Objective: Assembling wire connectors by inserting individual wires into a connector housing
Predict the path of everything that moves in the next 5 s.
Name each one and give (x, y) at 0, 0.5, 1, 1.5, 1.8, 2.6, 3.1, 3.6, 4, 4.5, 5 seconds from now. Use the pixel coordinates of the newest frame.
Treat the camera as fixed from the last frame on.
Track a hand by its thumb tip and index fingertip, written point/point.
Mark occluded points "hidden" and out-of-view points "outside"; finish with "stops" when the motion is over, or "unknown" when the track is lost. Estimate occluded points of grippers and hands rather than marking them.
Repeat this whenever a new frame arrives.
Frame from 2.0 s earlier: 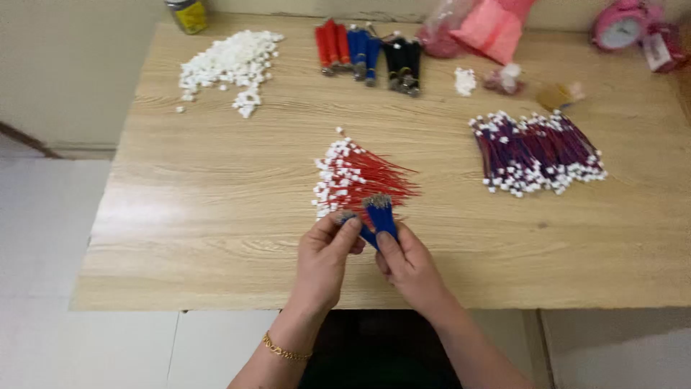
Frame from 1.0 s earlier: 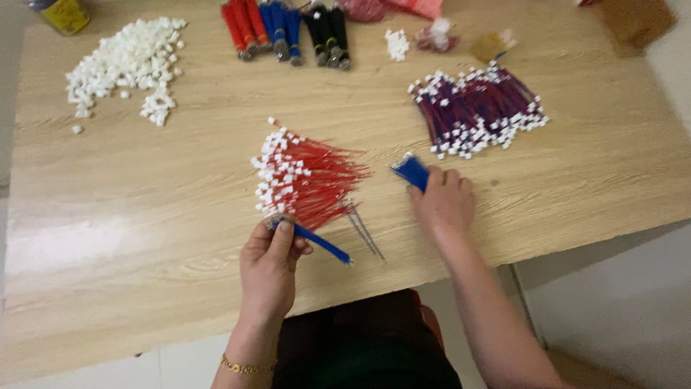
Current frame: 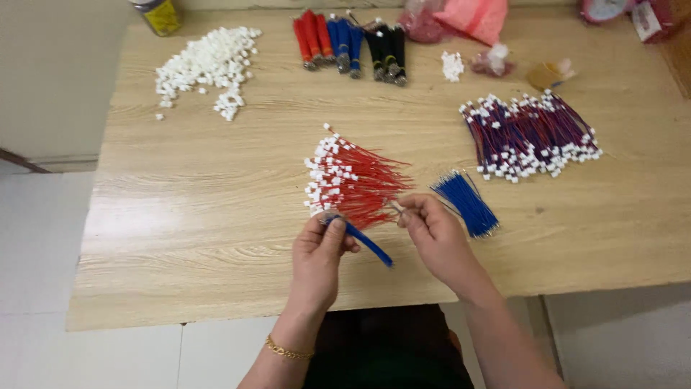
small bunch of blue wires: (362, 238) (344, 206) (347, 222) (393, 191) (420, 193) (412, 176) (384, 184) (382, 186) (391, 184) (396, 183) (376, 191)
pile of red wires with white connectors: (352, 180) (352, 180) (356, 186) (351, 185) (354, 177) (349, 114) (347, 119) stops
left hand: (339, 222)/(344, 219) (343, 202)/(346, 196) (316, 180)/(336, 156) (316, 156)/(319, 143) (351, 209)/(373, 187) (336, 143)/(328, 120) (349, 187)/(351, 183) (346, 191)/(352, 192) (329, 179)/(326, 172) (334, 168)/(330, 164) (326, 189)/(331, 185)
right hand: (406, 216)/(400, 205) (358, 205)/(345, 198) (353, 225)/(345, 219) (393, 194)/(380, 192) (410, 196)/(407, 198) (402, 177)/(399, 182) (365, 186)/(366, 188) (363, 190)/(366, 197) (377, 185)/(372, 188) (383, 181)/(380, 188) (358, 194)/(359, 187)

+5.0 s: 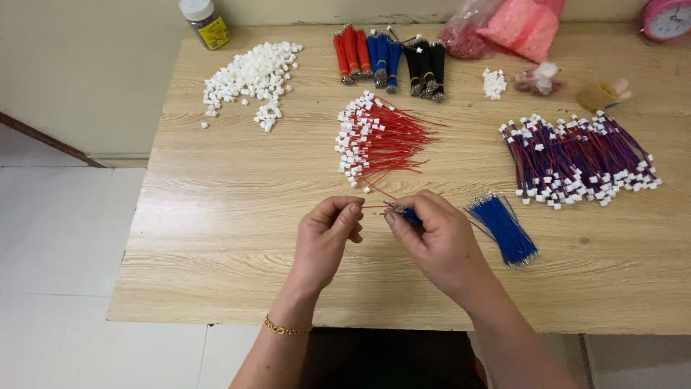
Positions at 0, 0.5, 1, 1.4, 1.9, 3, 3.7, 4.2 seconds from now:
small bunch of blue wires: (408, 214) (399, 218) (400, 218) (403, 214) (396, 212) (445, 199) (445, 203) (424, 204)
red wire with white connector: (376, 206) (374, 219) (377, 218) (377, 216) (374, 210) (393, 231) stops
left hand: (356, 206)/(362, 203) (359, 209)/(369, 211) (360, 208)/(371, 211) (361, 207)/(372, 209) (367, 201)/(374, 206) (366, 195)/(365, 184) (360, 183)/(355, 178) (378, 209)/(371, 194)
right hand: (389, 216)/(390, 209) (384, 221)/(384, 214) (383, 222)/(387, 217) (385, 218)/(391, 216) (385, 215)/(384, 212) (432, 197)/(428, 195) (431, 205)/(427, 203) (404, 206)/(396, 202)

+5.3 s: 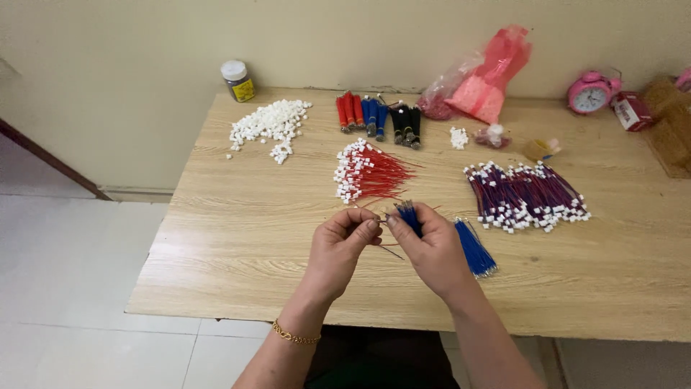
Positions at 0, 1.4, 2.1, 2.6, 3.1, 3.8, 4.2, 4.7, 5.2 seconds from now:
small bunch of blue wires: (409, 216) (399, 208) (387, 212) (382, 216) (421, 197) (404, 207) (395, 201) (391, 207) (393, 207)
red wire with white connector: (382, 221) (381, 203) (372, 206) (370, 213) (376, 227) (376, 229) (376, 229) hidden hidden
red wire with white connector: hidden hidden hidden hidden hidden hidden (371, 195) (400, 194) (405, 195)
left hand: (375, 221)/(375, 219) (369, 213)/(373, 205) (363, 216)/(367, 211) (363, 224)/(366, 219) (348, 233)/(351, 227) (351, 203)/(350, 199) (348, 203)/(347, 197) (368, 211)/(368, 207) (364, 211)/(366, 208)
right hand: (390, 219)/(388, 219) (386, 211)/(390, 209) (375, 214)/(379, 212) (371, 218)/(377, 216) (413, 196)/(408, 201) (396, 208)/(395, 210) (387, 203)/(385, 206) (379, 211)/(377, 210) (380, 213)/(378, 211)

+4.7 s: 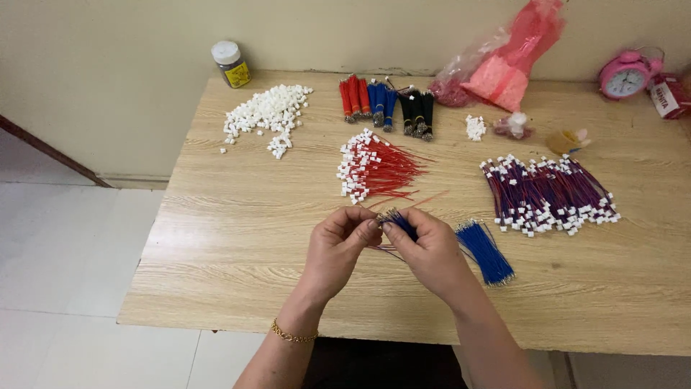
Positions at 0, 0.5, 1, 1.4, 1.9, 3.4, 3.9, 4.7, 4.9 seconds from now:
small bunch of blue wires: (402, 223) (404, 223) (403, 221) (399, 219) (397, 223) (428, 209) (414, 212) (404, 230) (409, 228)
red wire with white connector: (411, 205) (417, 207) (399, 209) (377, 222) (375, 223) (384, 238) (384, 238) hidden hidden
red wire with white connector: (381, 217) (381, 217) (381, 217) (381, 217) (381, 217) (381, 217) (391, 219) (413, 222) (417, 218)
left hand: (374, 224)/(374, 218) (370, 224)/(372, 220) (363, 225)/(360, 212) (363, 224)/(365, 214) (364, 227)/(366, 217) (358, 204)/(361, 200) (355, 202)/(353, 196) (376, 231)/(378, 225) (375, 230)/(378, 224)
right hand: (387, 227)/(385, 226) (388, 229)/(386, 226) (389, 223)/(385, 219) (387, 220)/(387, 216) (384, 227)/(386, 224) (422, 209)/(420, 215) (410, 215)/(406, 222) (395, 230)/(389, 235) (392, 233)/(391, 231)

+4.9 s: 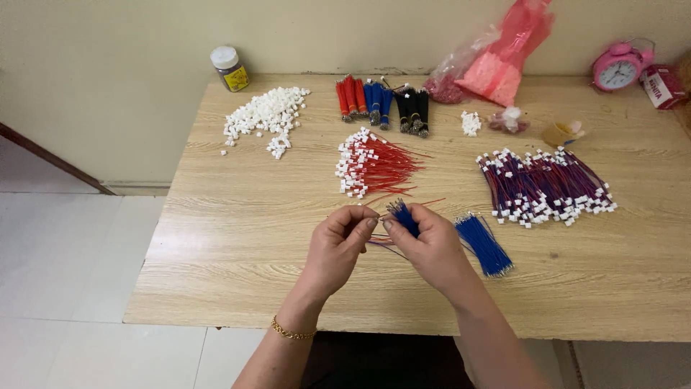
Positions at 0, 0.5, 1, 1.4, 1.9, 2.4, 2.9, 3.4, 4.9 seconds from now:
small bunch of blue wires: (404, 217) (404, 218) (402, 217) (399, 214) (394, 219) (390, 221) (450, 184) (404, 202) (394, 223)
red wire with white connector: (411, 207) (377, 212) (378, 216) (377, 219) (375, 221) (377, 224) (383, 229) (382, 227) hidden
red wire with white connector: (380, 198) (380, 198) (380, 198) (380, 198) (380, 198) (380, 198) (380, 198) (381, 197) (375, 220)
left hand: (371, 222)/(374, 215) (364, 218)/(365, 206) (362, 218)/(367, 210) (365, 221)/(367, 212) (366, 225)/(366, 218) (373, 229)/(373, 222) (355, 230)/(357, 223) (363, 209)/(360, 204) (354, 225)/(356, 209)
right hand: (387, 223)/(386, 221) (388, 221)/(388, 226) (386, 216)/(388, 217) (388, 213)/(387, 211) (383, 219)/(384, 220) (382, 225)/(383, 227) (442, 185)/(432, 191) (401, 208)/(399, 213) (381, 230)/(379, 227)

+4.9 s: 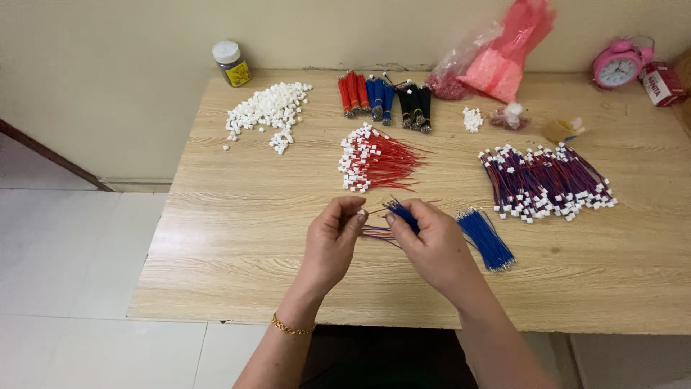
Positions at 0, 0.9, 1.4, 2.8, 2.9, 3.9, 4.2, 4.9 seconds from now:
small bunch of blue wires: (403, 214) (409, 217) (403, 223) (412, 194) (407, 201) (427, 232) (423, 235) (426, 241)
red wire with white connector: (383, 211) (391, 219) (391, 227) (390, 223) hidden hidden hidden hidden
red wire with white connector: hidden hidden hidden (394, 183) (386, 207) (398, 233) (395, 235) (400, 244)
left hand: (362, 217)/(364, 201) (376, 221)/(382, 212) (382, 227)/(385, 219) (374, 198)/(373, 187) (382, 213)/(378, 200) (385, 230)/(389, 223) (381, 234)/(385, 220) (383, 242)/(389, 231)
right hand: (390, 220)/(388, 218) (397, 220)/(401, 214) (397, 227)/(401, 221) (410, 197)/(402, 199) (403, 202)/(395, 203) (408, 236)/(406, 235) (405, 240)/(403, 239) (409, 246)/(413, 245)

